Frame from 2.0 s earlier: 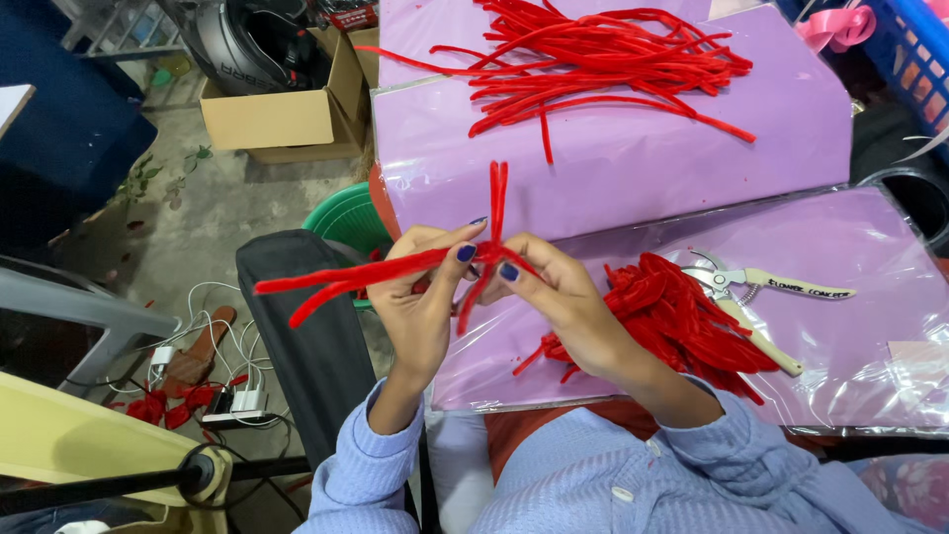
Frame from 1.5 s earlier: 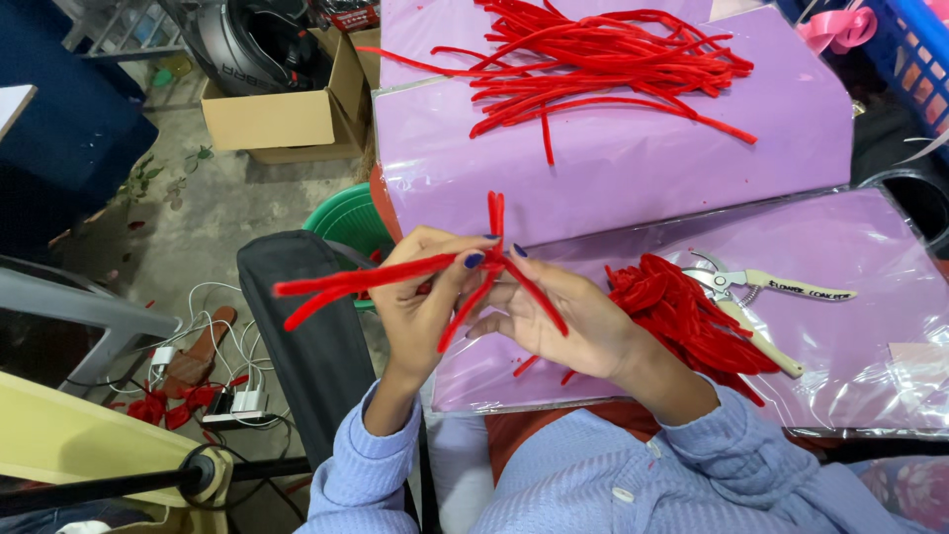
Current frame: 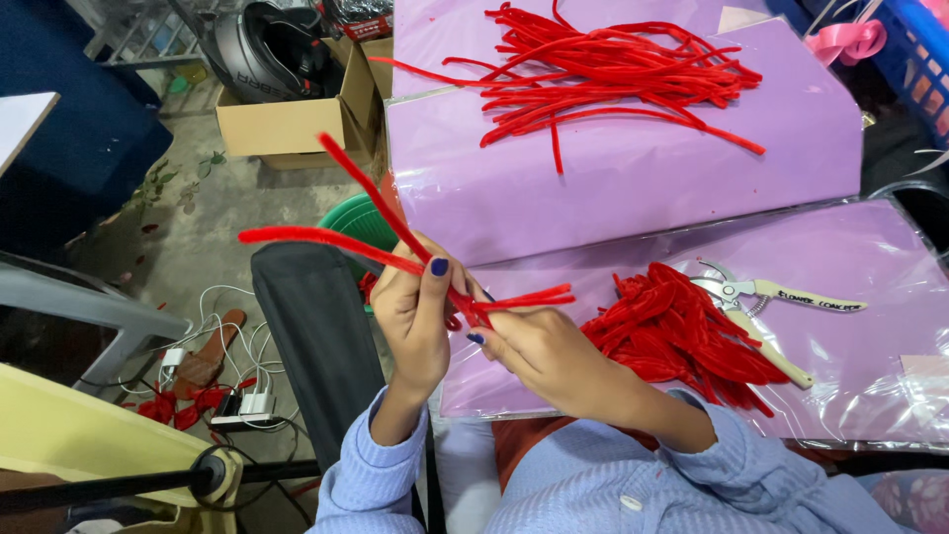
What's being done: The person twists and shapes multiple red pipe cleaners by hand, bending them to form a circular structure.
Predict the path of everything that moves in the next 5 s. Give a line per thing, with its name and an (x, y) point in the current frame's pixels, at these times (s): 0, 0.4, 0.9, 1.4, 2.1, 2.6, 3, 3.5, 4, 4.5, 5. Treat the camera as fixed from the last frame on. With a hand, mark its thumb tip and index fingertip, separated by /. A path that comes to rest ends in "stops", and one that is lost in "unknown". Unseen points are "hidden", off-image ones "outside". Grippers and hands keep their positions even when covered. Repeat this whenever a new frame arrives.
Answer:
twisted red pipe cleaner bundle: (452, 294) (439, 278) (504, 319) (481, 306) (447, 288) (488, 263) (440, 242) (408, 209) (492, 242) (518, 261) (550, 270)
short red pipe cleaner piece: hidden hidden hidden hidden hidden hidden (453, 309) (459, 366) (594, 255) (569, 265) (555, 282)
left hand: (436, 253)/(465, 293) (428, 248)/(456, 271) (522, 321)/(527, 337) (489, 292)/(515, 319) (447, 253)/(472, 290) (501, 275)/(507, 267) (432, 233)/(459, 230) (419, 211)/(434, 204) (498, 266)/(496, 242) (528, 302)/(529, 249) (553, 329)/(553, 269)
right hand: (478, 328)/(491, 352) (488, 356)/(510, 325) (502, 368)/(520, 361) (485, 324)/(489, 367) (470, 334)/(481, 373) (495, 290)/(499, 332) (474, 328)/(454, 316) (469, 383)/(470, 380) (616, 250)/(618, 244) (581, 265)/(587, 261) (560, 286)/(547, 261)

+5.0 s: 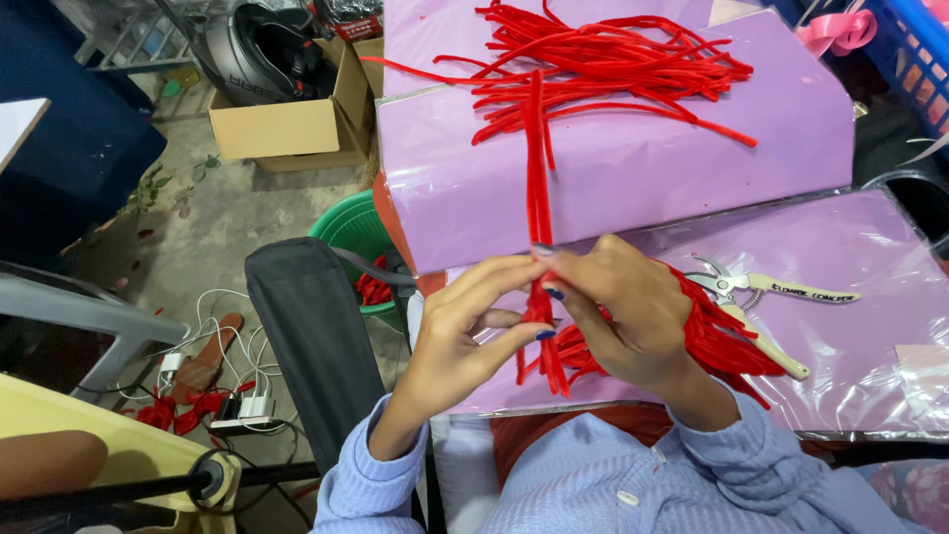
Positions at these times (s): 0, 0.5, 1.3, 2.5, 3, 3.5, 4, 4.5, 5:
twisted red pipe cleaner bundle: (541, 267) (526, 269) (505, 271) (504, 299) (503, 299) (499, 300) (497, 307) (497, 307) (487, 302)
left hand: (546, 326)/(545, 265) (546, 331)/(534, 250) (522, 310)/(505, 244) (513, 304)/(513, 294) (506, 311)/(510, 291) (508, 299)/(503, 283) (495, 288)/(486, 276) (500, 288)/(496, 283) (484, 276)/(484, 280)
right hand: (551, 282)/(538, 258) (548, 275)/(528, 282) (533, 286)/(521, 295) (522, 286)/(512, 297) (523, 294)/(522, 302) (521, 297)/(514, 315) (523, 317)/(531, 333) (520, 328)/(503, 323) (488, 330)/(483, 327)

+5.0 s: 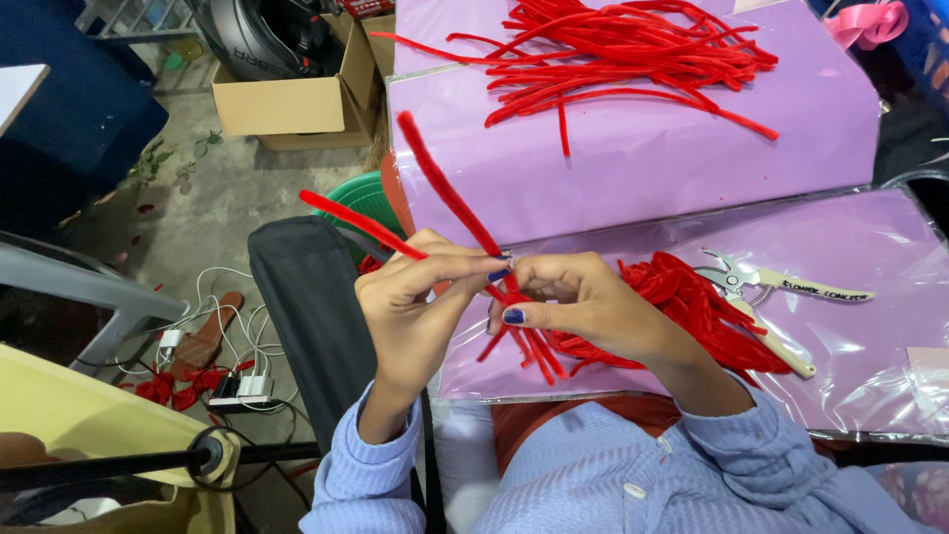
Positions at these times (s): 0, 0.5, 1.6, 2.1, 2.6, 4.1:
twisted red pipe cleaner bundle: (500, 289) (492, 291) (520, 254) (505, 252) (528, 274) (538, 259)
left hand: (498, 263)/(499, 266) (486, 266)/(487, 267) (527, 259)/(545, 246) (507, 243)/(522, 235) (526, 252)/(533, 259) (533, 252)/(545, 262)
right hand: (499, 318)/(493, 314) (496, 314)/(512, 344) (518, 258)/(508, 256) (509, 258)/(517, 249) (529, 283)/(536, 293) (545, 233)/(546, 238)

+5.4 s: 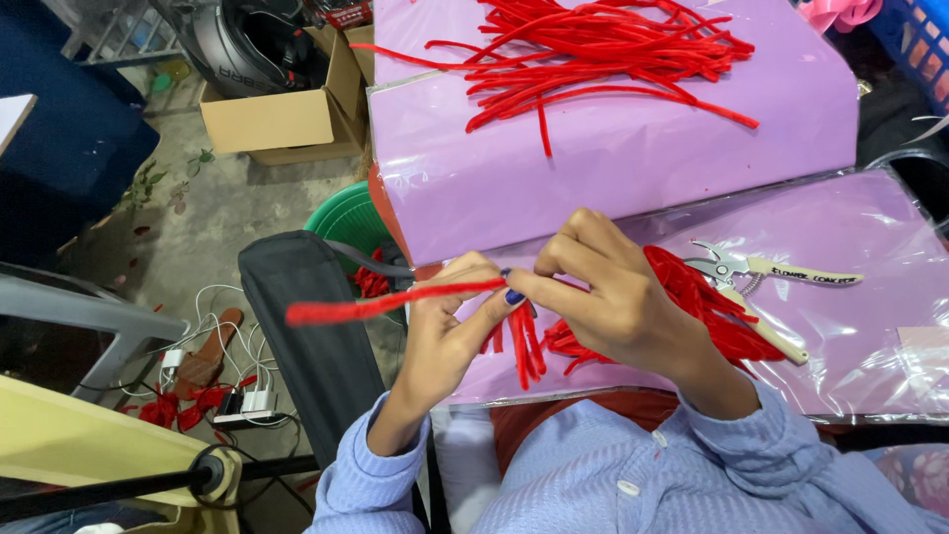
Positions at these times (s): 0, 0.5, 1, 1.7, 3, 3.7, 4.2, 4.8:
twisted red pipe cleaner bundle: (506, 289) (484, 248) (479, 244) (459, 228) (440, 221) (453, 238) (459, 232) (464, 225)
left hand: (514, 288)/(517, 299) (488, 254)/(491, 247) (483, 247)/(485, 241) (468, 231)/(467, 222) (449, 222)/(447, 217) (467, 245)/(460, 238) (471, 234)/(466, 230) (480, 228)/(478, 227)
right hand: (536, 270)/(513, 269) (522, 279)/(541, 257) (519, 250)/(527, 243) (505, 270)/(495, 259) (506, 258)/(484, 243) (515, 247)/(490, 243) (500, 246)/(503, 241) (510, 244)/(506, 246)

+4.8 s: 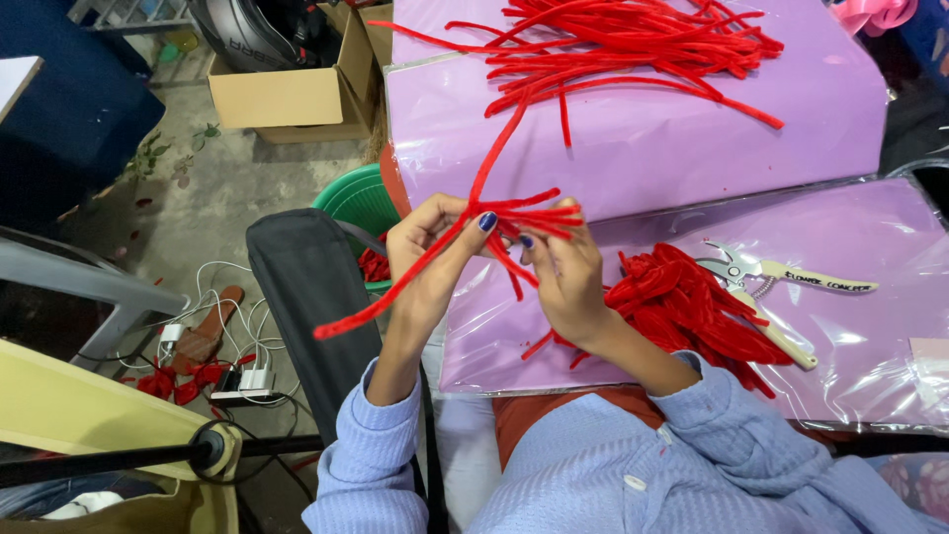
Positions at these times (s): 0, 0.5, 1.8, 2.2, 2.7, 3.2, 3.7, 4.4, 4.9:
left hand: (498, 216)/(495, 214) (493, 214)/(485, 211) (482, 206)/(476, 198) (486, 208)/(486, 208) (478, 216)/(480, 217) (487, 218)/(488, 212) (487, 216)/(484, 212) (489, 218)/(479, 204) (495, 226)/(489, 215)
right hand: (524, 234)/(520, 236) (531, 227)/(531, 224) (564, 206)/(570, 224) (532, 220)/(529, 224) (520, 238)/(520, 234) (515, 259)/(510, 273) (521, 229)/(518, 234) (515, 241)/(502, 246) (520, 228)/(525, 225)

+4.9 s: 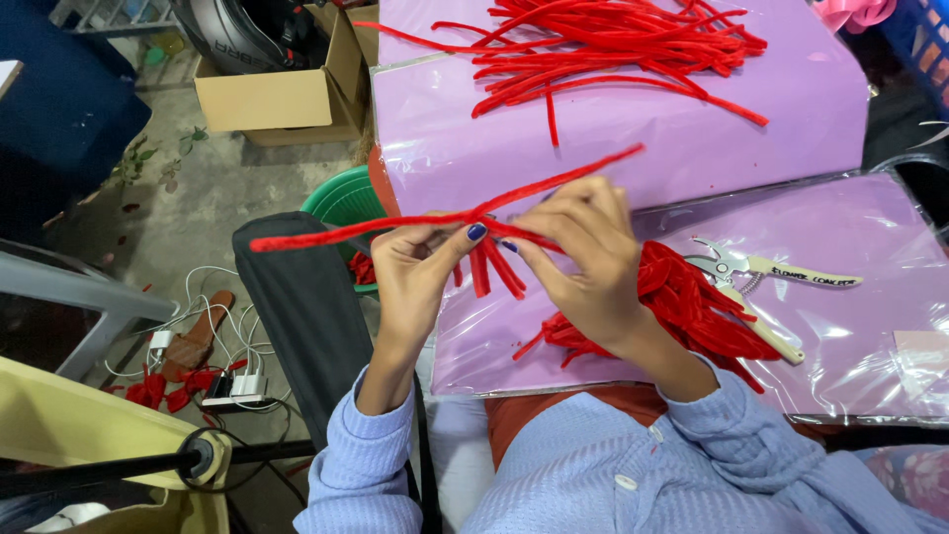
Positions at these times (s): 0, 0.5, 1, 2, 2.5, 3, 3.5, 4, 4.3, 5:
twisted red pipe cleaner bundle: (477, 220) (480, 217) (474, 212) (519, 274) (556, 327) (573, 313) (533, 276) (531, 270) (517, 246) (515, 267)
left hand: (482, 228)/(476, 217) (479, 221)/(477, 215) (486, 211)/(487, 207) (536, 280)/(533, 279) (552, 331)/(558, 337) (571, 323)/(575, 325) (530, 283)/(528, 280) (524, 274)/(524, 278) (507, 251)/(511, 260) (517, 274)/(500, 284)
right hand: (507, 229)/(511, 227) (510, 252)/(509, 261) (500, 252)/(501, 264) (534, 276)/(527, 261) (556, 310)/(558, 312) (602, 281)/(584, 289) (640, 300)/(622, 272) (546, 248)/(536, 261) (531, 224)/(530, 237) (527, 248)/(513, 236)

